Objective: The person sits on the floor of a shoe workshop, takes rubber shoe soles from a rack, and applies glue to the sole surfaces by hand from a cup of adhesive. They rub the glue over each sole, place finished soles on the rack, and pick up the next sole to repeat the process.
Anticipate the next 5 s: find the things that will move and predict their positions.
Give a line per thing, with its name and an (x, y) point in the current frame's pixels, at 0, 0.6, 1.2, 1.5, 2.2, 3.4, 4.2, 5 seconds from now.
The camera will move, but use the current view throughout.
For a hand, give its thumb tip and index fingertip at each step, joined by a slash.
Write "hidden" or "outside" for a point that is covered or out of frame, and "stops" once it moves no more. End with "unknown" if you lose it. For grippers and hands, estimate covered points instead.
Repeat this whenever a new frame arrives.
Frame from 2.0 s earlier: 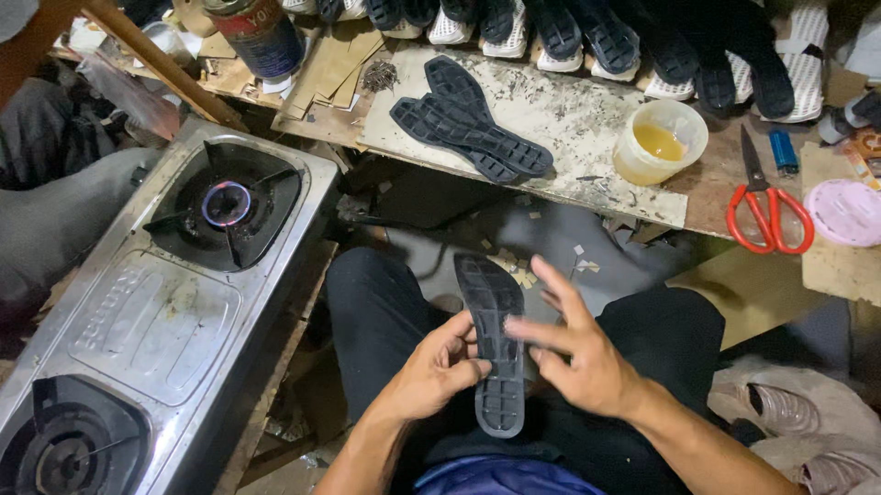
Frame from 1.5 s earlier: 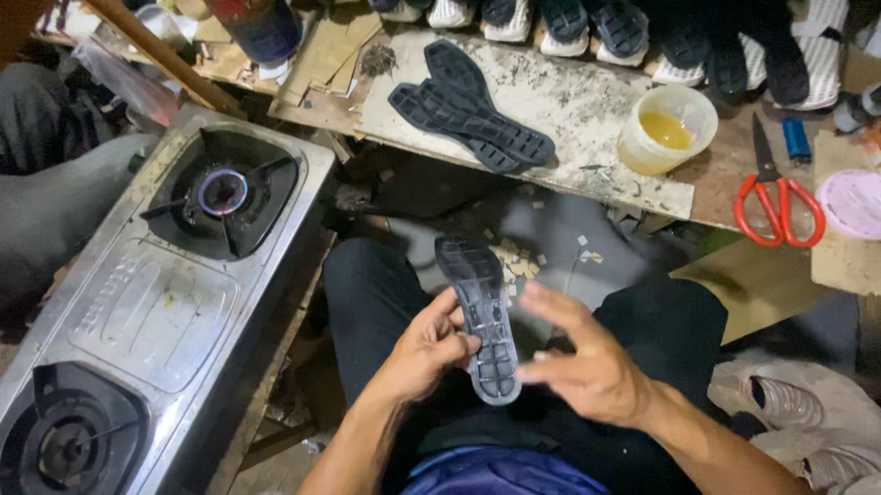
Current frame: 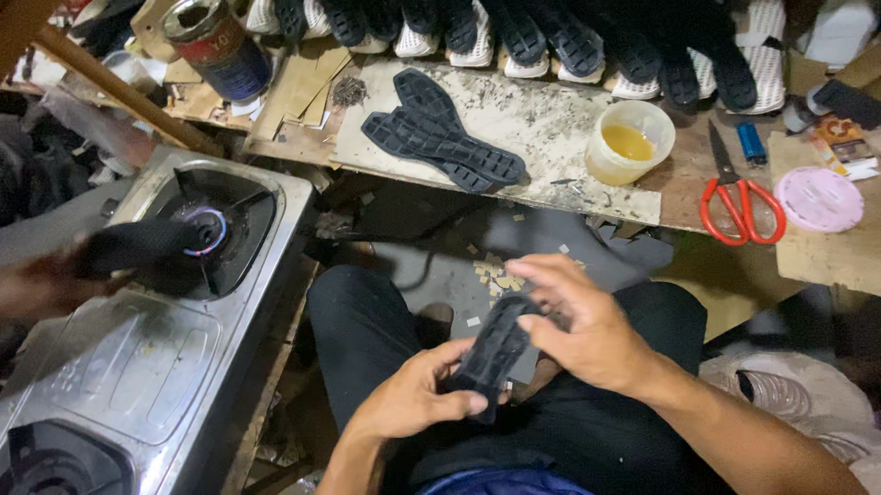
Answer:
black rubber shoe sole: (493, 355) (434, 306) (414, 338) (418, 331) (478, 343) (481, 342) (433, 336) (423, 331)
left hand: (477, 405)/(495, 355) (421, 351)/(393, 291) (417, 355)/(418, 308) (415, 347)/(412, 301) (467, 353)/(479, 296) (472, 355)/(483, 302) (423, 341)/(422, 291) (424, 348)/(419, 301)
right hand: (528, 325)/(514, 270) (559, 220)/(561, 171) (585, 181)/(613, 147) (617, 165)/(638, 162) (527, 307)/(489, 288) (514, 322)/(467, 317) (590, 193)/(613, 181) (610, 178)/(632, 154)

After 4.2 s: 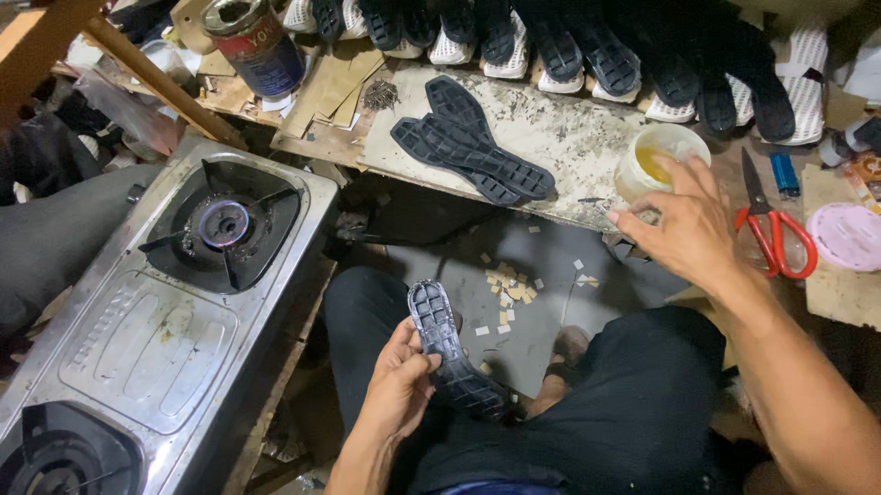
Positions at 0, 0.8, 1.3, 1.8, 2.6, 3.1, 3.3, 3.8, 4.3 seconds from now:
black rubber shoe sole: (449, 355) (437, 348) (475, 350) (469, 349) (476, 360) (468, 342) (481, 359) (499, 419) (469, 329)
left hand: (438, 359)/(440, 308) (439, 366)/(436, 317) (469, 382)/(474, 322) (463, 367)/(470, 310) (469, 383)/(476, 327) (468, 366)/(469, 315) (474, 391)/(486, 328) (463, 445)/(501, 402) (364, 335)/(441, 303)
right hand: (617, 220)/(641, 210) (638, 207)/(662, 184) (534, 348)/(514, 321) (534, 382)/(505, 380) (531, 368)/(502, 350) (519, 392)/(488, 389) (528, 363)/(500, 357) (553, 401)/(508, 345) (541, 391)/(546, 307)

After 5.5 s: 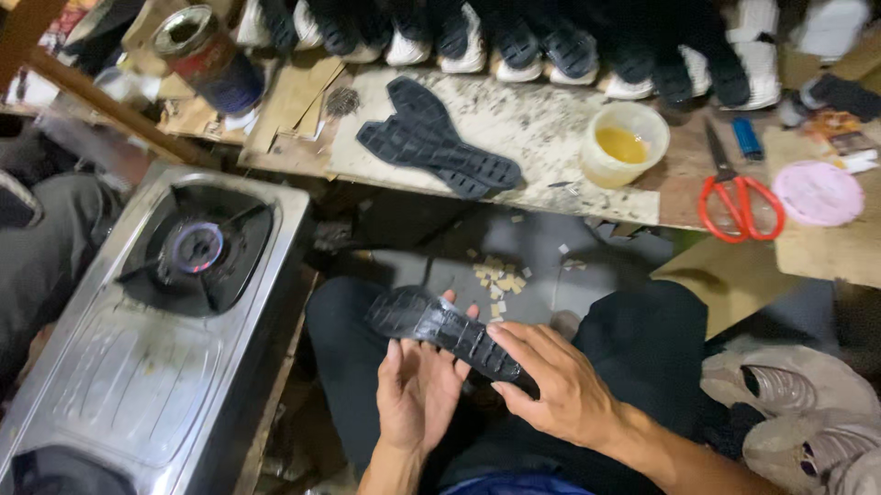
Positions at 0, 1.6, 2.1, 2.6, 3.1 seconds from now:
black rubber shoe sole: (452, 334) outside outside outside outside
black rubber shoe sole: (440, 155) (440, 155) (440, 155) (430, 138) (442, 309)
right hand: (501, 393)/(495, 329) outside outside (449, 167)/(439, 111) (476, 345)/(463, 300)

